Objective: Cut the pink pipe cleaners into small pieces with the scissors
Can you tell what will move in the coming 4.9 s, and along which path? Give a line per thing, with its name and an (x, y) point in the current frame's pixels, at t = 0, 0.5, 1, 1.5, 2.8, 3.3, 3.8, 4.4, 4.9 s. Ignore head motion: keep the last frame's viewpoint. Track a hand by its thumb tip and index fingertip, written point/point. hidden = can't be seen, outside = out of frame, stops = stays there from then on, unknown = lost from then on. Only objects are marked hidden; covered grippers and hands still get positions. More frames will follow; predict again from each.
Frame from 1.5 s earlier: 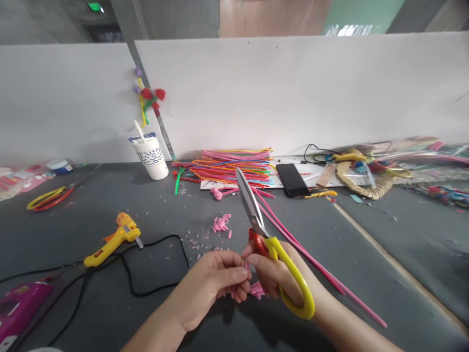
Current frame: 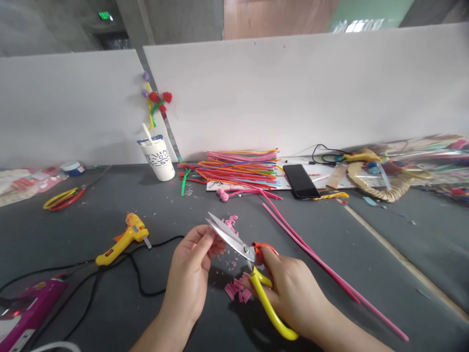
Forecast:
yellow and orange handled scissors: (251, 258) (256, 256) (252, 265) (251, 266) (271, 243) (269, 241) (270, 245) (254, 259) (251, 264)
short pink pipe cleaner piece: (212, 228) (213, 228) (210, 226) (209, 227) (257, 270) (255, 265) (258, 271) (214, 229) (208, 229)
left hand: (213, 231)/(219, 233) (212, 231)/(215, 233) (212, 228)/(216, 230) (214, 232)/(217, 235) (255, 269)/(252, 280) (250, 266)/(250, 280) (259, 273)/(261, 283) (218, 236)/(220, 236) (213, 234)/(217, 237)
right hand: (245, 278)/(258, 269) (249, 274)/(266, 275) (245, 279)/(263, 283) (247, 282)/(262, 285) (257, 256)/(267, 263) (257, 260)/(263, 265) (259, 267)/(266, 271) (252, 280)/(261, 273) (245, 283)/(261, 280)

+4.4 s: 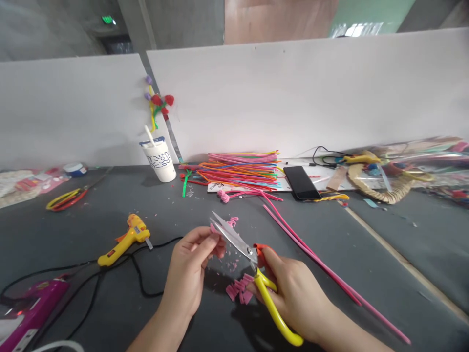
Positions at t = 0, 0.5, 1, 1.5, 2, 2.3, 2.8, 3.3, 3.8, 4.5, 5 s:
yellow and orange handled scissors: (254, 260) (251, 265) (251, 266) (251, 265) (264, 246) (272, 238) (273, 237) (270, 239) (266, 244) (268, 247) (266, 250)
short pink pipe cleaner piece: (215, 230) (210, 230) (210, 230) (210, 231) (218, 230) (223, 235) hidden hidden hidden hidden hidden
left hand: (219, 237)/(221, 237) (214, 235)/(218, 238) (214, 236)/(218, 237) (215, 236)/(219, 238) (219, 234)/(224, 242) (222, 237)/(223, 246) (225, 242)/(230, 243) (252, 275)/(253, 285) (255, 264)/(247, 259) (258, 263)/(249, 261) (260, 265)/(259, 268)
right hand: (252, 281)/(262, 275) (246, 284)/(262, 281) (247, 285)/(264, 284) (246, 281)/(266, 283) (258, 261)/(276, 267) (269, 251)/(283, 257) (266, 249)/(287, 257) (264, 250)/(286, 258) (259, 263)/(262, 265) (259, 264)/(266, 268) (260, 266)/(268, 270)

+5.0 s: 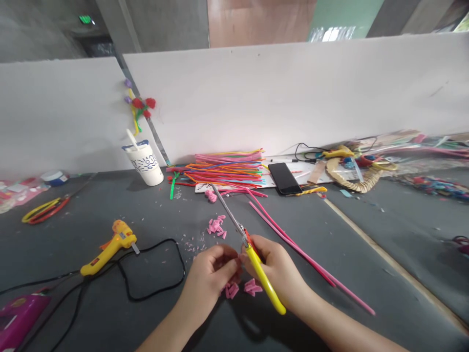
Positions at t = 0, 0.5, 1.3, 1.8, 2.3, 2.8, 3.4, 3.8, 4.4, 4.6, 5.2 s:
yellow and orange handled scissors: (247, 243) (239, 252) (236, 258) (236, 259) (237, 259) (254, 240) (251, 244) (240, 252) (236, 259) stops
short pink pipe cleaner piece: (240, 257) (199, 228) (189, 229) (189, 229) (191, 230) (236, 260) (243, 270) (204, 233) (191, 230) stops
left hand: (242, 258)/(242, 261) (201, 231)/(204, 232) (194, 232)/(198, 233) (194, 232)/(197, 233) (194, 231)/(197, 231) (237, 263)/(237, 269) (247, 273)/(247, 280) (209, 239)/(209, 240) (195, 236)/(199, 239) stops
right hand: (241, 260)/(249, 262) (237, 269)/(246, 260) (232, 273)/(245, 265) (232, 276)/(248, 269) (236, 272)/(252, 272) (239, 257)/(242, 262) (245, 267)/(250, 267) (239, 275)/(247, 264) (232, 275)/(247, 267) (233, 275)/(248, 268) (235, 273)/(249, 272)

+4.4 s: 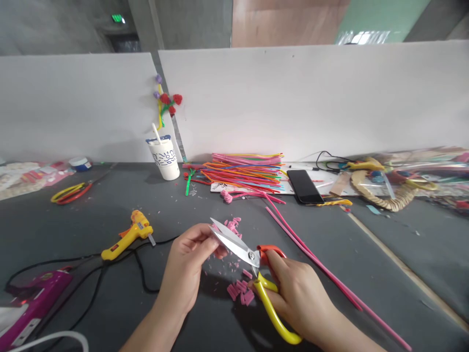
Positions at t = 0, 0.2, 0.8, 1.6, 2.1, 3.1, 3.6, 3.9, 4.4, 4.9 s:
yellow and orange handled scissors: (255, 264) (256, 264) (256, 266) (285, 245) (271, 253) (256, 264) (256, 264) (256, 265) (257, 265) (279, 247)
short pink pipe cleaner piece: (215, 229) (216, 230) (215, 230) (261, 269) (262, 274) (217, 230) (216, 230) (217, 231) (217, 232) (260, 265)
left hand: (219, 236)/(224, 239) (219, 237)/(223, 238) (219, 236)/(223, 237) (265, 275)/(268, 283) (271, 278)/(266, 280) (221, 238)/(224, 238) (222, 236)/(225, 237) (222, 236)/(224, 238) (220, 236)/(223, 237) (262, 269)/(263, 278)
right hand: (252, 280)/(266, 275) (252, 281)/(267, 276) (254, 279)/(268, 280) (264, 263)/(262, 264) (264, 270)/(270, 275) (254, 281)/(265, 276) (250, 282)/(264, 277) (250, 283)/(264, 277) (253, 283)/(273, 284) (262, 263)/(264, 267)

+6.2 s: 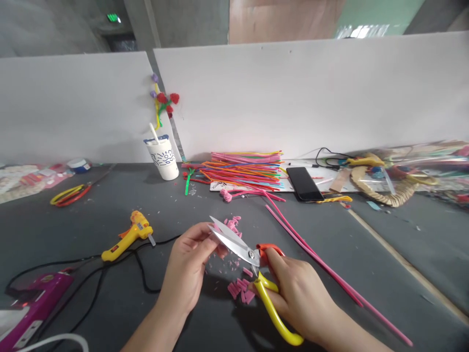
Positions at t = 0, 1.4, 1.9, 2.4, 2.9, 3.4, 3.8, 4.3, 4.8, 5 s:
yellow and orange handled scissors: (256, 263) (255, 264) (273, 254) (270, 251) (274, 252) (256, 263) (255, 263) (256, 264) (277, 245) (274, 245)
short pink pipe cleaner piece: (215, 229) (213, 229) (237, 243) (259, 269) (241, 243) (216, 228) (215, 229) (215, 229) (252, 256) (259, 263)
left hand: (220, 234)/(222, 234) (217, 233)/(222, 229) (239, 247)/(241, 252) (262, 271)/(263, 280) (244, 249)/(244, 251) (220, 233)/(224, 237) (219, 233)/(223, 235) (219, 234)/(224, 237) (254, 259)/(251, 266) (261, 267)/(258, 274)
right hand: (251, 282)/(260, 267) (250, 281)/(267, 277) (258, 265)/(267, 272) (263, 271)/(269, 272) (264, 273)/(274, 271) (250, 283)/(262, 275) (250, 281)/(263, 276) (252, 280)/(269, 282) (260, 259)/(265, 264) (262, 264)/(266, 266)

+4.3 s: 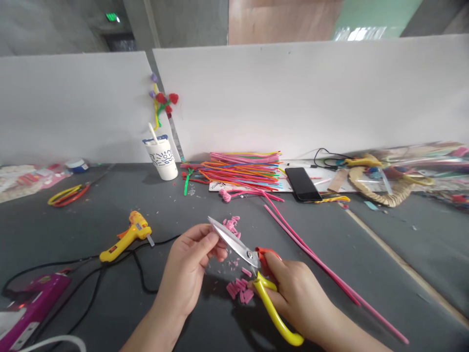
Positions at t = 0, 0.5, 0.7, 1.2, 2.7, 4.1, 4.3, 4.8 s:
yellow and orange handled scissors: (254, 264) (275, 244) (273, 245) (271, 249) (254, 264) (258, 248) (271, 215) (275, 225)
short pink pipe cleaner piece: (214, 229) (250, 256) (258, 262) (253, 259) (213, 230) hidden hidden hidden
left hand: (218, 234)/(222, 237) (253, 259)/(250, 266) (259, 267)/(257, 274) (256, 260)/(254, 266) (217, 233)/(221, 233) (248, 264)/(244, 283) (229, 250)/(236, 256) (245, 270)/(250, 278)
right hand: (251, 280)/(267, 282) (259, 259)/(264, 264) (261, 264)/(264, 266) (262, 267)/(271, 269) (248, 281)/(264, 280) (259, 260)/(266, 266) (261, 234)/(262, 239) (265, 240)/(271, 246)

